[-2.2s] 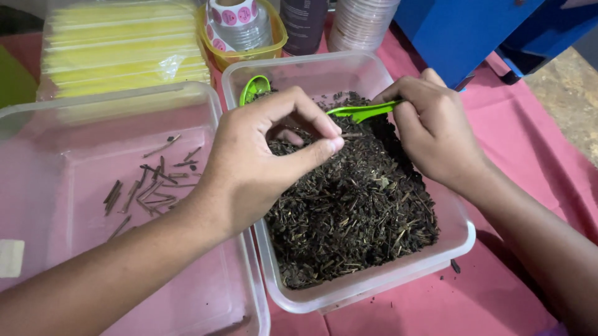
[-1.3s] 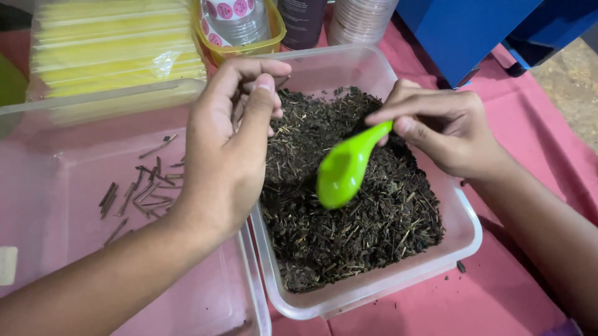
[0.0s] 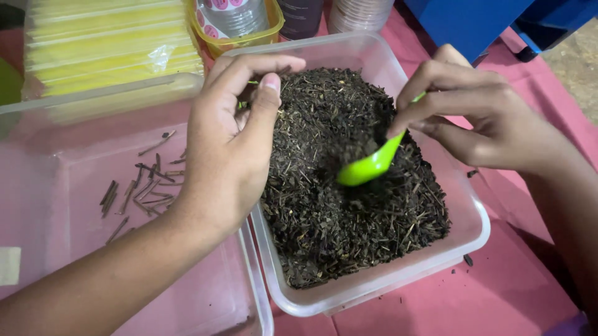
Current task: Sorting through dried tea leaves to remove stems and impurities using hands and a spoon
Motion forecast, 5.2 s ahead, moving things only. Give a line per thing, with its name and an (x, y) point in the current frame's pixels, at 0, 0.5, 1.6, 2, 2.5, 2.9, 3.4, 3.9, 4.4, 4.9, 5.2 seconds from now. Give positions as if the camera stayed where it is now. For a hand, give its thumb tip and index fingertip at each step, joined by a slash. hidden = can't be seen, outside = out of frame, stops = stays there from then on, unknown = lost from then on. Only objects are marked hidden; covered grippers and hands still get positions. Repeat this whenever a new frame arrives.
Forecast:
green plastic soup spoon: (381, 159) (366, 115) (363, 108) (418, 195) (408, 135) (383, 105) (397, 211) (379, 104) (441, 194) (417, 143) (411, 126)
thin brown tea stem: (282, 71) (282, 65) (281, 65) (272, 64) (273, 63) (274, 63) stops
left hand: (274, 76)/(299, 67) (272, 74)/(283, 65) (272, 75)/(278, 67) (264, 75)/(267, 67) (264, 77)/(269, 68) (267, 73)/(270, 67) (269, 73)/(272, 67) stops
right hand: (409, 123)/(389, 135) (408, 86)/(385, 98) (395, 94)/(383, 89) (451, 134)/(436, 155) (431, 88)/(429, 95) (434, 66)/(412, 83) (422, 154)/(410, 172) (429, 65)/(404, 81) (452, 124)/(438, 158) (462, 96)/(418, 123) (473, 75)/(425, 99)

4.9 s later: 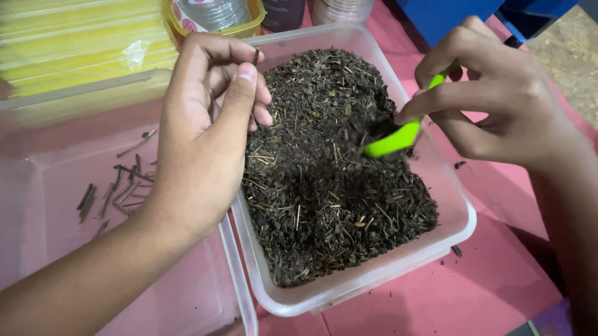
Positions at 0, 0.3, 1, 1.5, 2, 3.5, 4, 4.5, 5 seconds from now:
green plastic soup spoon: (404, 136) (397, 120) (392, 124) (416, 169) (385, 118) (427, 184) (412, 140) (402, 145) (417, 193)
right hand: (448, 88)/(404, 117) (458, 66)/(410, 91) (388, 97)/(393, 107) (420, 116)/(407, 163) (399, 82)/(378, 109) (407, 142)/(391, 166) (416, 82)/(407, 104) (398, 107)/(380, 126) (418, 141)/(407, 152)

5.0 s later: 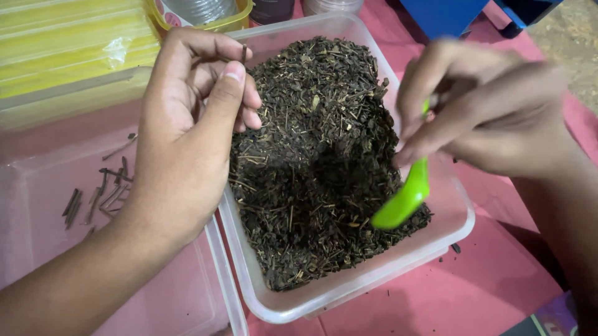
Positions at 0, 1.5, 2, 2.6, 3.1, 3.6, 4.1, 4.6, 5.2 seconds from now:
green plastic soup spoon: (411, 191) (355, 153) (323, 202) (360, 245) (348, 247) (324, 176) (330, 239) (310, 234) (323, 246)
right hand: (411, 136)/(400, 148) (379, 105)/(349, 106) (358, 181)/(328, 171) (386, 216)/(364, 219) (358, 235)/(380, 212) (338, 178)/(358, 156) (365, 218)/(357, 211) (341, 214)/(328, 199) (370, 204)/(347, 205)

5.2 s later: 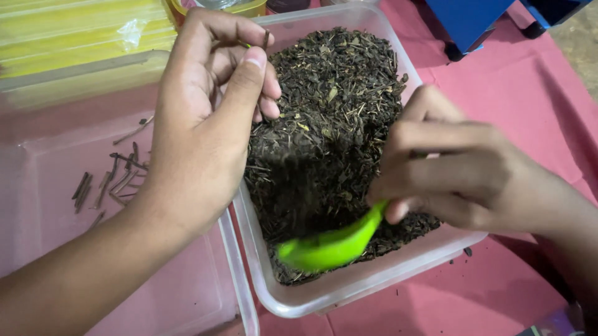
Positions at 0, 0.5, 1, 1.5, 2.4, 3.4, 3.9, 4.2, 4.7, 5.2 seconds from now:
green plastic soup spoon: (342, 244) (318, 225) (338, 259) (321, 182) (335, 193) (337, 212) (354, 131) (339, 194) (337, 182) (354, 134)
thin brown tea stem: (265, 39) (265, 43) (264, 42) (287, 55) (268, 47) stops
left hand: (258, 56)/(260, 47) (258, 57)/(262, 52) (255, 57)/(261, 50) (279, 68)/(286, 53) (259, 63)/(264, 52) (252, 58)/(261, 49) stops
right hand: (395, 203)/(367, 203) (347, 199)/(344, 191) (361, 206)/(373, 216) (356, 170)/(361, 158) (359, 175)/(360, 166) (363, 188)/(357, 186) (378, 129)/(377, 103) (377, 180)/(364, 158) (358, 175)/(358, 154) (382, 140)/(384, 112)

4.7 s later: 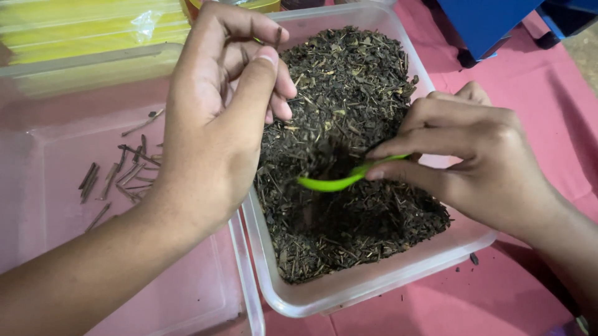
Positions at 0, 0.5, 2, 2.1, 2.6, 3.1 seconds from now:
green plastic soup spoon: (346, 181) (365, 134) (392, 83) (370, 108) (360, 169) (364, 172)
thin brown tea stem: (278, 37) (279, 38) (364, 108) (363, 119) (351, 105) (382, 126)
left hand: (266, 54)/(275, 44) (268, 54)/(277, 45) (368, 123)/(351, 110) (372, 136)/(359, 118) (347, 96)/(348, 112) (374, 122)/(341, 149)
right hand: (368, 175)/(368, 154) (393, 140)/(396, 112) (455, 77)/(444, 18) (419, 105)/(394, 84) (404, 136)/(387, 128) (391, 169)/(397, 122)

